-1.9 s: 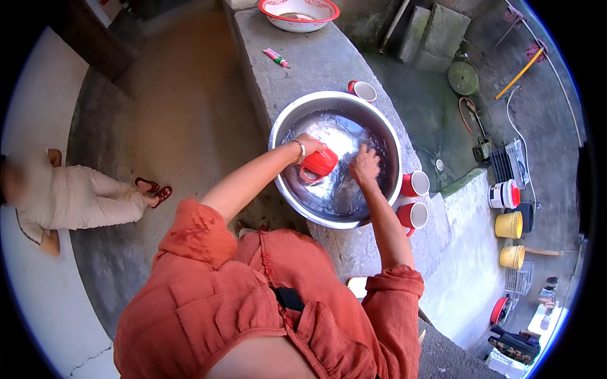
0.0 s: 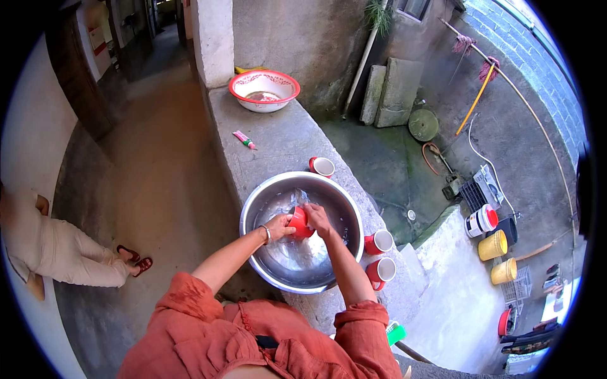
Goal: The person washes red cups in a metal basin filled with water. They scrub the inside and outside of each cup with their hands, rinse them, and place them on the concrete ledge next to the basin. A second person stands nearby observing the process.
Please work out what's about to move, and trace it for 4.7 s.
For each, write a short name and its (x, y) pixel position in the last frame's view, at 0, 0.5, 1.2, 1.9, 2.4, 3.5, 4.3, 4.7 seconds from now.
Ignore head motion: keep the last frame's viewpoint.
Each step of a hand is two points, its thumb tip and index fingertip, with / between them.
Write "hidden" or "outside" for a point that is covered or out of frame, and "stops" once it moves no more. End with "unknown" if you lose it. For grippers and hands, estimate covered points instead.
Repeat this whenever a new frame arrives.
red mug with white interior: (301, 223) (297, 242) (294, 242) (295, 242) (283, 243) (292, 231) (296, 230) (296, 226)
left hand: (296, 230)/(302, 223) (295, 248)/(299, 242) (297, 241)/(298, 237) (293, 242)/(294, 235) (280, 237)/(283, 231) (292, 242)/(293, 218) (301, 236)/(297, 217) (303, 236)/(297, 221)
right hand: (305, 207)/(302, 208) (299, 218)/(296, 217) (299, 217)/(298, 214) (297, 220)/(286, 220) (291, 227)/(290, 232) (293, 253)/(291, 239) (293, 242)/(288, 232) (295, 250)/(287, 235)

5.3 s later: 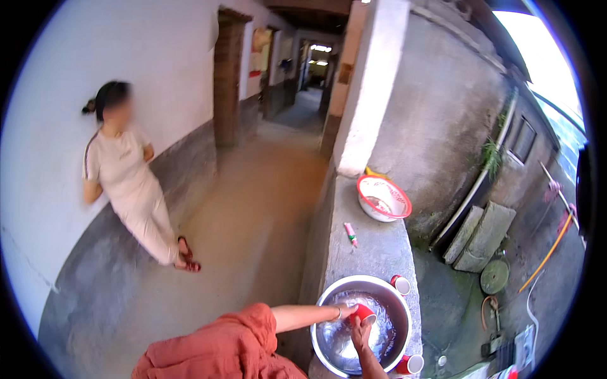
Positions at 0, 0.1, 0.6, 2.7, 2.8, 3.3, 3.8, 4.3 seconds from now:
left hand: (359, 307)/(350, 309) (373, 307)/(370, 321) (371, 309)/(363, 315) (376, 310)/(368, 312) (375, 310)/(366, 312) (372, 306)/(368, 315) (376, 317)/(370, 312) (369, 308)/(355, 304)
right hand: (358, 313)/(357, 314) (368, 318)/(367, 315) (353, 323)/(356, 317) (351, 332)/(354, 324) (350, 334)/(354, 325) (352, 325)/(355, 318) (375, 321)/(366, 315) (347, 335)/(349, 328)

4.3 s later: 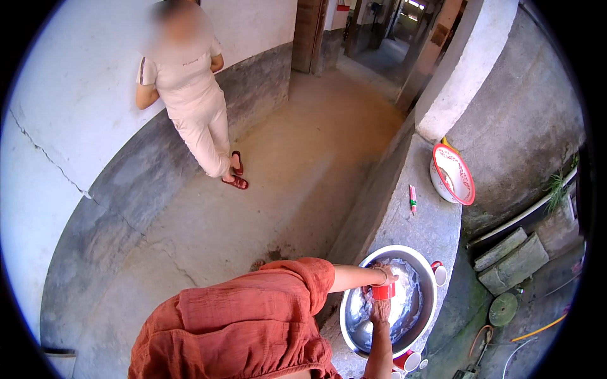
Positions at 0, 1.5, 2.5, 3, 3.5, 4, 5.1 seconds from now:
red mug with white interior: (383, 289) (389, 289) (384, 287) (388, 291) (414, 282) (410, 285) (417, 231)
left hand: (399, 276)/(387, 266) (397, 272)/(389, 284) (397, 276)/(385, 284) (401, 280)/(392, 283) (416, 280)/(416, 260) (410, 259)/(418, 276) (370, 277)/(380, 274)
right hand: (368, 297)/(373, 290) (368, 295)/(377, 293) (370, 299)/(374, 289) (400, 293)/(392, 286) (383, 297)/(397, 292) (382, 297)/(409, 294) (414, 236)/(419, 234)

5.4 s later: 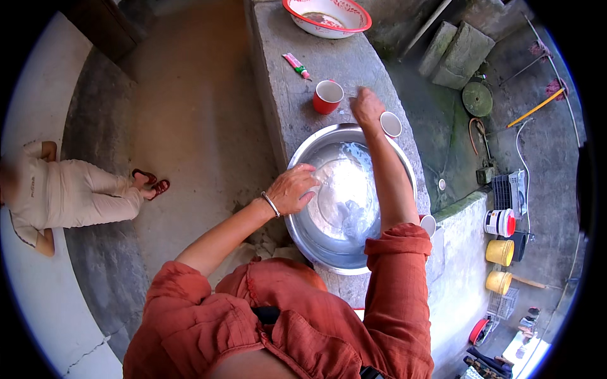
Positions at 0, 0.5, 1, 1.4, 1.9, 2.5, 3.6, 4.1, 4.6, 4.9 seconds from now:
red mug with white interior: (389, 124) (394, 109) (345, 185) stops
left hand: (310, 193)/(317, 183) (310, 193)/(315, 185) (339, 198)/(354, 163) (335, 198)/(349, 171) (332, 201)/(347, 170) (325, 199)/(347, 173) (327, 202)/(347, 172) (328, 198)/(347, 170) (324, 190)/(338, 176) (326, 196)/(324, 192)
right hand: (354, 99)/(357, 94) (386, 113)/(391, 112) (346, 179)/(340, 178) (337, 224)/(344, 212) (352, 192)/(350, 181) (332, 203)/(329, 190) (337, 190)/(333, 181) (336, 205)/(332, 190) (339, 207)/(333, 193) (367, 187)/(371, 181)

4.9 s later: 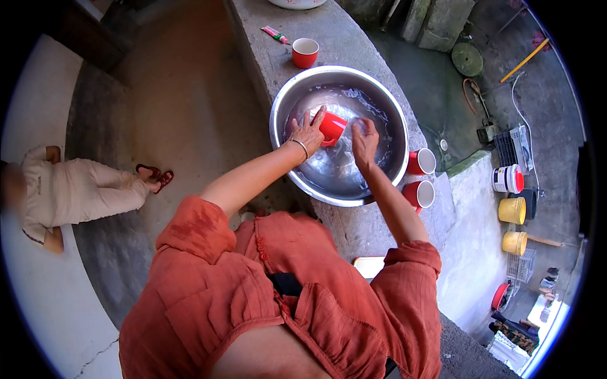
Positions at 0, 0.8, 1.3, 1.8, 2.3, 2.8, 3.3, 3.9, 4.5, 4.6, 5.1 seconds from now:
red mug with white interior: (331, 128) (333, 123) (343, 130) (336, 134) (330, 131) (323, 122) (329, 125) (331, 127) (319, 120) (326, 114) (324, 116)
left hand: (316, 139)/(315, 137) (323, 151)/(314, 134) (339, 147)/(329, 142) (314, 119)/(322, 129) (310, 112)/(314, 124) (315, 123)/(312, 126) (325, 122)/(314, 115) (331, 119)/(319, 110) (320, 94)/(328, 108) (319, 90)/(330, 101) (317, 95)/(321, 103)
right hand: (355, 124)/(358, 119) (315, 131)/(313, 118) (349, 125)/(341, 116) (319, 138)/(319, 130) (351, 114)/(349, 119) (341, 111)/(335, 108) (350, 106)/(347, 111) (325, 149)/(323, 134) (315, 140)/(318, 133) (318, 131)/(322, 125) (312, 138)/(314, 118)

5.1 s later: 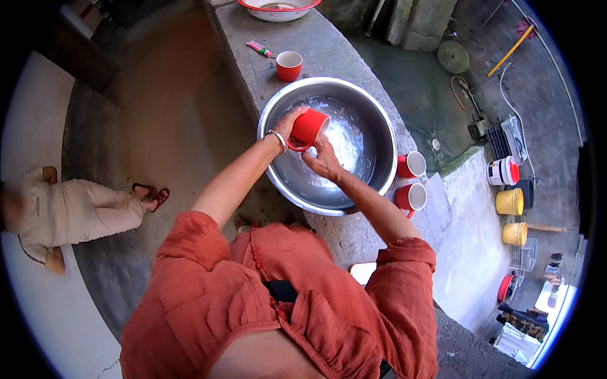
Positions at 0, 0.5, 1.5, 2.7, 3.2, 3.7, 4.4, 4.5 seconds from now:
red mug with white interior: (310, 128) (309, 132) (309, 133) (311, 136) (324, 122) (319, 131) stops
left hand: (303, 108)/(307, 115) (294, 105)/(297, 123) (300, 111)/(311, 122) (297, 116)/(308, 126) (324, 114)/(318, 105) (316, 110)/(317, 116) (307, 112)/(317, 119) (310, 111)/(318, 118)
right hand: (300, 151)/(300, 131) (306, 151)/(303, 144) (307, 147)/(307, 143) (326, 127)/(312, 129) (345, 110)/(330, 113) (323, 129)/(318, 127) (319, 137)/(315, 131) (322, 133)/(318, 127)

